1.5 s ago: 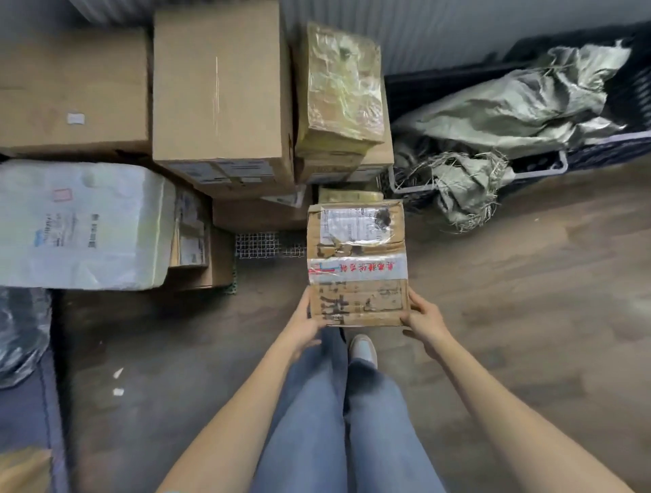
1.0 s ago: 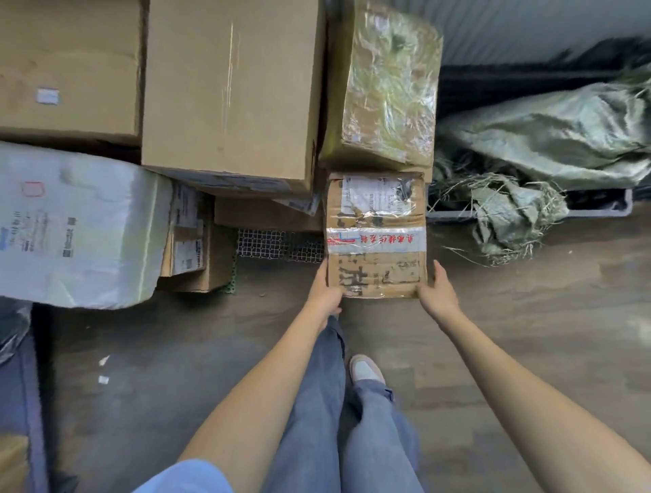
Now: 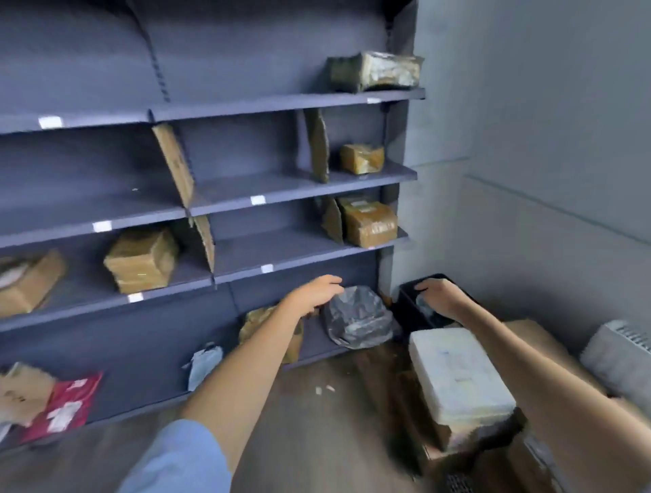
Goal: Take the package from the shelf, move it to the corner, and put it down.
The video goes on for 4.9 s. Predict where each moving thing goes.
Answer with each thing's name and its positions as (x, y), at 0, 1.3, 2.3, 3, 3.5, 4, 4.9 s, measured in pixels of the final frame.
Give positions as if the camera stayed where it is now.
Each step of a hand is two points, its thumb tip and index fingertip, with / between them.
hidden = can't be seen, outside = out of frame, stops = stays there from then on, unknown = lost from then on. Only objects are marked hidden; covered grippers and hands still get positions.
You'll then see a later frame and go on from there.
long brown box with clear tape: (142, 259) (142, 259) (131, 311) (402, 453) (516, 422) (622, 406) (628, 411)
left hand: (341, 287)/(343, 279) (76, 282)/(87, 272) (99, 316)/(108, 327) (370, 408)/(367, 422) (482, 385)/(480, 397) (565, 364)/(570, 370) (564, 348)/(560, 357)
right hand: (423, 295)/(414, 296) (137, 270)/(149, 254) (122, 313)/(133, 310) (403, 444)/(412, 455) (530, 399)/(546, 412) (610, 365)/(627, 376) (612, 395)/(608, 404)

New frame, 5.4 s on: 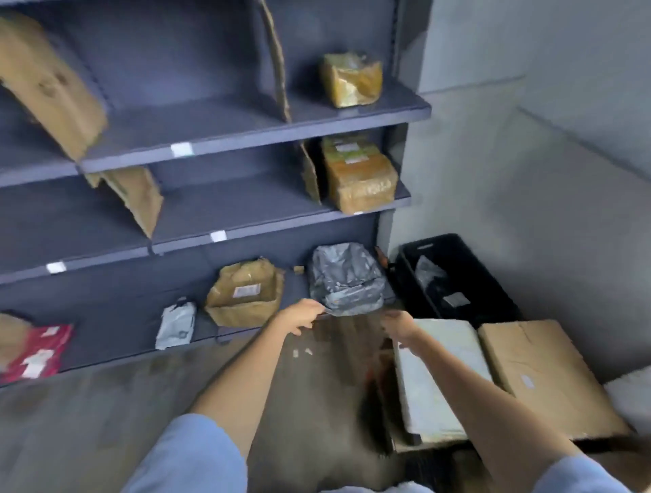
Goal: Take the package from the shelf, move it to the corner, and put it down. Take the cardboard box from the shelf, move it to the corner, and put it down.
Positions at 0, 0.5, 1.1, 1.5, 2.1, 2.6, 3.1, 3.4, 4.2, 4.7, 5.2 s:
cardboard box labelled 0448: outside outside outside outside outside outside outside outside outside (443, 415) (514, 357)
right hand: (381, 317)/(376, 323) (56, 405)/(48, 412) outside outside outside outside outside outside outside (491, 458)/(501, 474) (564, 390)/(577, 395)

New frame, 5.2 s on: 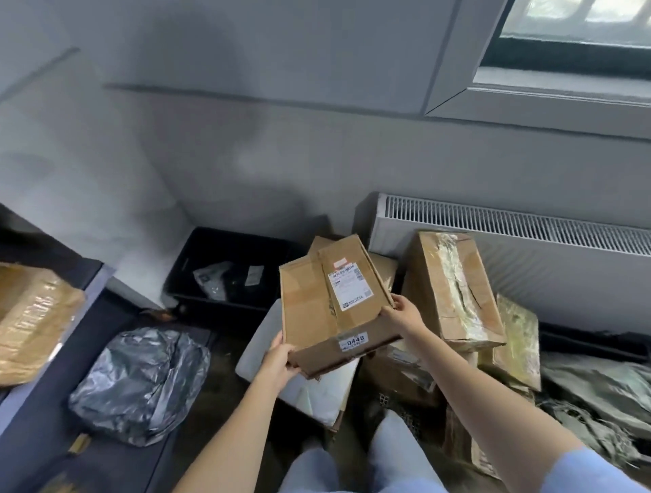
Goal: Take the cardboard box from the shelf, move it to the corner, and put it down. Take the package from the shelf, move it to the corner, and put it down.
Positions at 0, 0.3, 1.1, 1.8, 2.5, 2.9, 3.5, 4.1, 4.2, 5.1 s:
cardboard box labelled 0448: (336, 305) (336, 286) (350, 277) stops
package with orange and green tape: (33, 323) (33, 323) (33, 323) (33, 323) (15, 319) (27, 323) (109, 358) (343, 402) (372, 407) (408, 447)
left hand: (296, 348)/(288, 328) (327, 336)/(307, 325) (302, 331)/(294, 320) outside outside outside (81, 440)/(91, 437) (313, 481)/(303, 450) (340, 488)/(337, 464) (373, 405)/(380, 417)
right hand: (379, 306)/(383, 296) (382, 273)/(375, 269) (343, 289)/(343, 295) (92, 444)/(95, 445) (40, 288)/(62, 273) (30, 282)/(53, 284) (160, 369)/(164, 351) (402, 447)/(396, 436) (444, 472)/(438, 456) (438, 417)/(439, 420)

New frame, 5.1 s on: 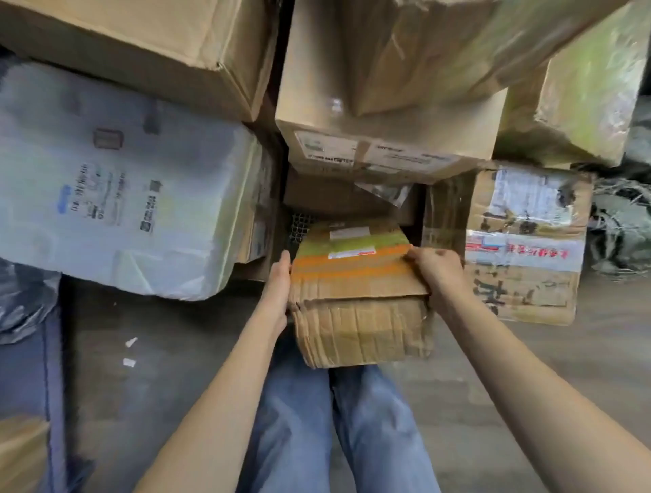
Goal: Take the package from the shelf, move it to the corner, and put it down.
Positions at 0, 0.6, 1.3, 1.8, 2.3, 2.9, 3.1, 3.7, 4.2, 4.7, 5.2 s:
package with orange and green tape: (358, 293) (349, 267) (364, 253) (360, 270) (339, 311) (351, 308) (344, 319) (342, 262) (349, 262) (347, 275) (336, 286)
left hand: (287, 253)/(304, 267) (311, 231)/(304, 231) (328, 255)/(313, 237) (319, 271)/(304, 253) (314, 304)/(295, 298) (328, 295)/(311, 291) (310, 336)/(304, 308) (305, 257)/(302, 252) (319, 254)/(304, 247) (330, 270)/(316, 260) (387, 283)/(388, 274)
right hand: (402, 252)/(403, 258) (394, 238)/(396, 240) (398, 244)/(414, 233) (396, 251)/(417, 232) (371, 296)/(383, 287) (367, 290)/(381, 288) (380, 318)/(380, 299) (379, 260)/(383, 263) (387, 255)/(405, 252) (367, 268)/(400, 259) (354, 314)/(341, 326)

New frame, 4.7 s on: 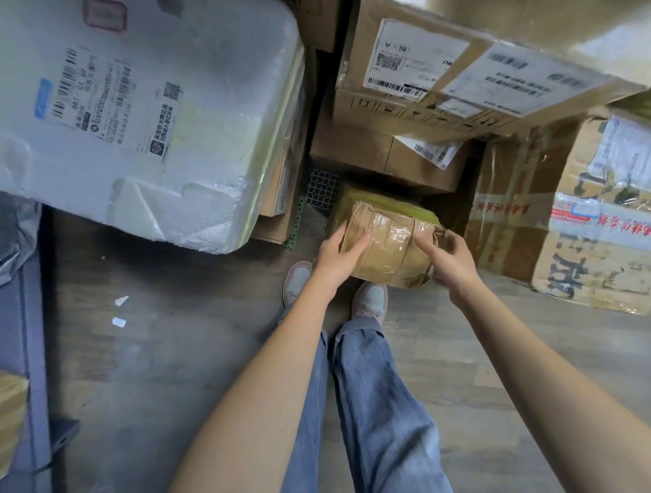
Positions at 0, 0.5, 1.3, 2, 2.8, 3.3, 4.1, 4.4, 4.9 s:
package with orange and green tape: (389, 239) (376, 250) (389, 226) (415, 211) (406, 222) stops
left hand: (371, 232)/(349, 220) (438, 252)/(437, 242) (382, 240)/(336, 217) (392, 211)/(347, 197) (185, 408)/(210, 301) unknown
right hand: (414, 232)/(447, 226) (391, 285)/(377, 298) (422, 231)/(428, 219) (444, 227)/(464, 212) (561, 319)/(539, 232) unknown

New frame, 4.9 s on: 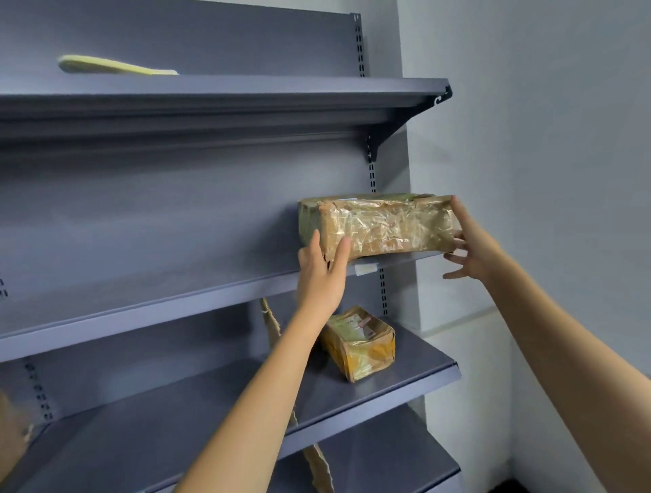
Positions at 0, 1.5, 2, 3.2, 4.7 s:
flat taped box with green print: (381, 226) outside outside outside outside
left hand: (344, 236)/(316, 224) outside outside (387, 448)/(386, 436) unknown

